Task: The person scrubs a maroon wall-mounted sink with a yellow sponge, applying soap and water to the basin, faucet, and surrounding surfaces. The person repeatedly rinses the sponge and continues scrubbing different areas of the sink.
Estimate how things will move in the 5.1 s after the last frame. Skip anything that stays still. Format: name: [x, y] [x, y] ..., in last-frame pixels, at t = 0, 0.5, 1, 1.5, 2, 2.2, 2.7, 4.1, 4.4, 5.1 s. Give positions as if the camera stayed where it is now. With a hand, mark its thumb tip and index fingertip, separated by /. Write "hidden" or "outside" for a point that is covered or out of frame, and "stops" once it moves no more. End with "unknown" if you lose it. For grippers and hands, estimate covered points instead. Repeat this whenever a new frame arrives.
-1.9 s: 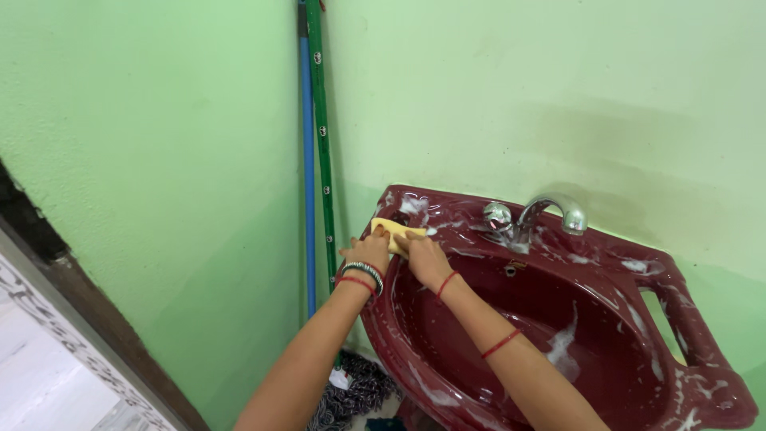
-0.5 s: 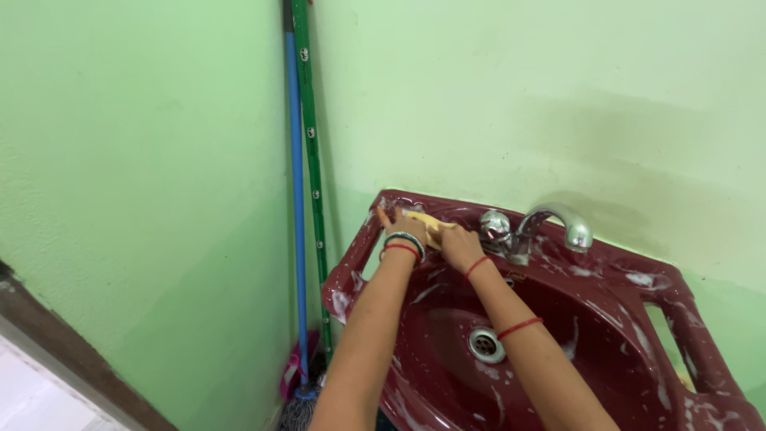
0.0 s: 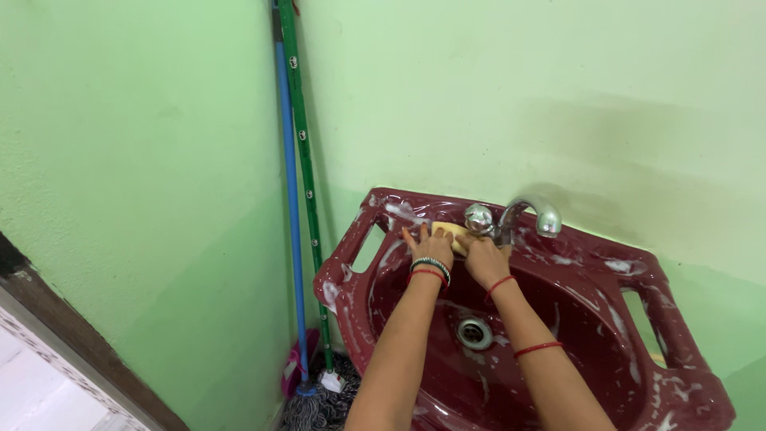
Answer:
yellow sponge: [451, 236] [439, 237] [448, 237] [473, 251] [453, 241] [445, 237] [448, 236] [507, 262] [529, 261] [577, 282]
left hand: [443, 246]/[448, 238] [440, 244]/[431, 242] [442, 249]/[441, 240] [476, 270]/[470, 256] [451, 258]/[444, 237] [440, 256]/[435, 231] [443, 255]/[443, 233] [496, 281]/[505, 259] [512, 283]/[519, 261] [564, 294]/[571, 283]
right hand: [471, 249]/[455, 234] [448, 261]/[444, 239] [470, 261]/[457, 241] [491, 261]/[492, 257] [471, 266]/[464, 248] [471, 271]/[457, 240] [466, 269]/[459, 242] [528, 272]/[523, 267] [550, 275]/[537, 262] [588, 291]/[588, 296]

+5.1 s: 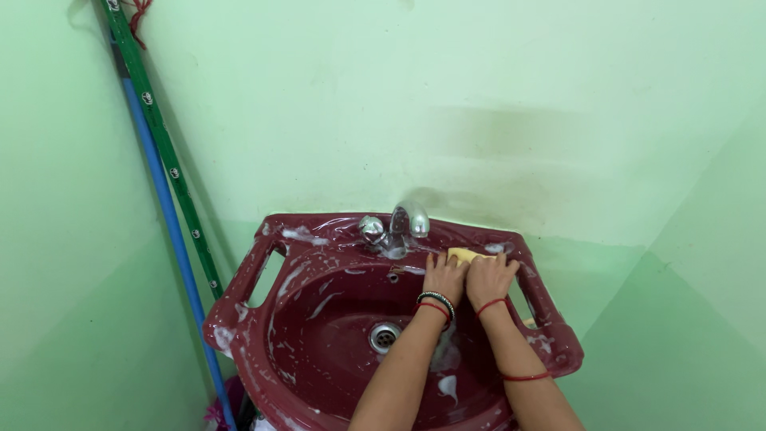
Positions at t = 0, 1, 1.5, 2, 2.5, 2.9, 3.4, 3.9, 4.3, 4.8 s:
yellow sponge: [468, 259] [476, 262] [494, 273] [457, 254] [427, 224] [452, 229] [484, 233] [506, 253] [520, 275] [534, 303]
left hand: [460, 272]/[464, 261] [467, 309]/[474, 275] [492, 288]/[489, 286] [460, 280]/[451, 257] [437, 258]/[417, 235] [459, 262]/[443, 235] [487, 262]/[481, 242] [502, 269]/[503, 268] [513, 289]/[514, 289] [526, 319]/[526, 317]
right hand: [478, 265]/[480, 269] [489, 267]/[494, 271] [501, 287]/[502, 286] [473, 274]/[465, 258] [443, 245]/[430, 224] [474, 255]/[457, 231] [507, 251]/[492, 237] [541, 268]/[513, 256] [566, 292]/[525, 280] [585, 343]/[541, 307]

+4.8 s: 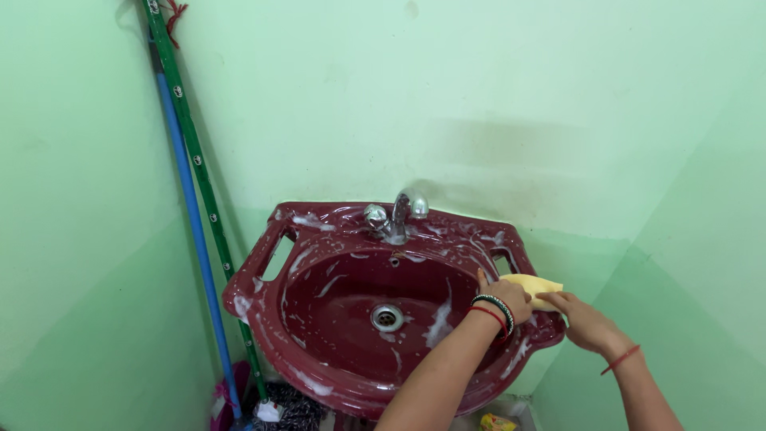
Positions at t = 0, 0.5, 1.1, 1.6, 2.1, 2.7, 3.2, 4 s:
yellow sponge: [533, 291] [543, 311] [523, 340] [498, 350] [494, 313] [433, 270] [384, 256] [330, 301]
left hand: [524, 304]/[525, 304] [531, 325]/[536, 327] [520, 369]/[515, 366] [516, 402]/[504, 365] [506, 342]/[502, 344] [473, 306]/[440, 279] [375, 304]/[374, 274] [318, 335]/[323, 317]
right hand: [579, 327]/[539, 295] [585, 370]/[552, 319] [555, 401]/[535, 351] [531, 386]/[520, 356] [509, 326]/[502, 321] [455, 281]/[438, 269] [405, 283]/[388, 258] [355, 344]/[326, 318]

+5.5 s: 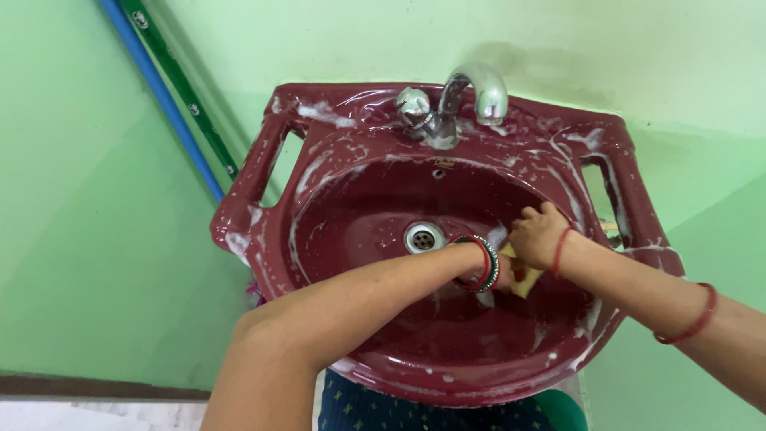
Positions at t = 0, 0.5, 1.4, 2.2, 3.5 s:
yellow sponge: [521, 269] [478, 262] [372, 245] [456, 235] [336, 323]
left hand: [502, 292]/[523, 284] [449, 278]/[470, 276] [357, 262]/[366, 256] [435, 259]/[444, 248] [309, 307]/[339, 277]
right hand: [523, 275]/[524, 248] [504, 271]/[496, 266] [396, 262]/[366, 246] [485, 263]/[465, 241] [339, 352]/[332, 299]

